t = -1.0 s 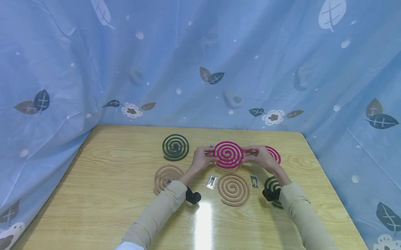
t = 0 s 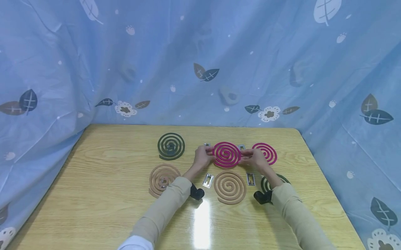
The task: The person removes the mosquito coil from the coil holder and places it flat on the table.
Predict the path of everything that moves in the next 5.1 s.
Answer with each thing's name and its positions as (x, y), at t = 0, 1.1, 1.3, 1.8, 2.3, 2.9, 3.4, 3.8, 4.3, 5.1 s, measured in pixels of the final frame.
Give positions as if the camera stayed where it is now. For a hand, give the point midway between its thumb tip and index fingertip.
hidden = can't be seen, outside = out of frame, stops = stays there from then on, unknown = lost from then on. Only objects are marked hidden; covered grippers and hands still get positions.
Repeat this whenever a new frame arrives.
left hand: (216, 153) (217, 150) (217, 151) (220, 147) (211, 159) (186, 177) (155, 180) (151, 181) (152, 179) (155, 182)
right hand: (241, 158) (239, 155) (239, 155) (242, 153) (238, 159) (220, 187) (192, 191) (182, 186) (179, 182) (184, 182)

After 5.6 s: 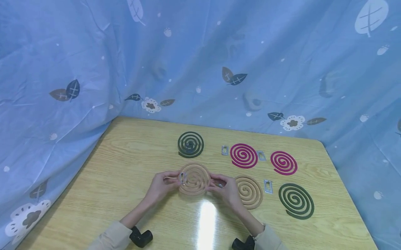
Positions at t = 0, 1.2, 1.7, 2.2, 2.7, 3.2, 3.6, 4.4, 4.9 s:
tan mosquito coil: (194, 178) (201, 186) stops
dark green mosquito coil: (190, 144) (190, 144) (190, 144) (190, 144) (191, 143) (188, 148) (190, 159) (207, 173) (212, 171)
left hand: (181, 180) (188, 186) (183, 175) (178, 144) (181, 144) (176, 150) (178, 161) (193, 173) (200, 171)
right hand: (208, 184) (214, 191) (217, 182) (208, 149) (203, 145) (202, 150) (205, 162) (220, 177) (226, 178)

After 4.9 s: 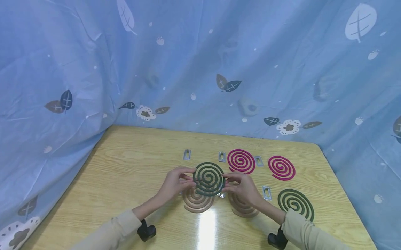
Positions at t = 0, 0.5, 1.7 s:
dark green mosquito coil: (209, 178) (211, 173) (205, 158)
left hand: (196, 179) (200, 174) (195, 158)
right hand: (223, 185) (226, 178) (218, 160)

